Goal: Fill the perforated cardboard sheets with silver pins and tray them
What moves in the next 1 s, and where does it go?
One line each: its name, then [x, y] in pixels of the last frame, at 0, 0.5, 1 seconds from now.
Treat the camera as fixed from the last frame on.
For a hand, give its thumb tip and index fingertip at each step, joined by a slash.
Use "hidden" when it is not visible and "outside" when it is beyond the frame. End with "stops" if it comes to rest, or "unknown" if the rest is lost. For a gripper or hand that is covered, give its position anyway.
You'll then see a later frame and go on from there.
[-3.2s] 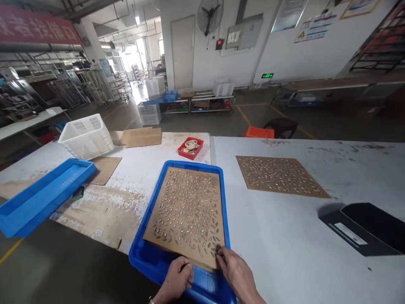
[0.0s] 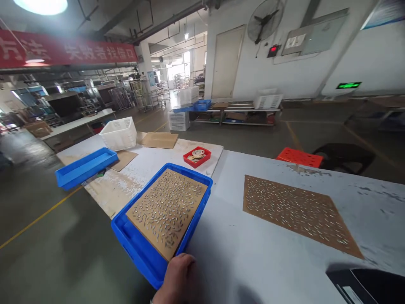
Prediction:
brown cardboard sheet with silver pins: [167, 208] [171, 208] [177, 211]
left hand: [192, 264]/[199, 267] [144, 234]/[142, 236] [147, 239]/[146, 243]

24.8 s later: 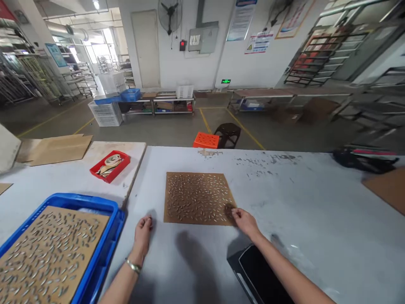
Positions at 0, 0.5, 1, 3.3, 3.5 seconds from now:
brown cardboard sheet with silver pins: [198, 198] [201, 197] [200, 199] [90, 275] [52, 302]
left hand: [153, 216]/[152, 218] [164, 191]/[164, 197] [165, 191]/[162, 195] unknown
right hand: [230, 213]/[226, 213] [238, 198]/[235, 201] [236, 197]/[236, 200] [114, 206]/[118, 210] [99, 208]/[102, 212]

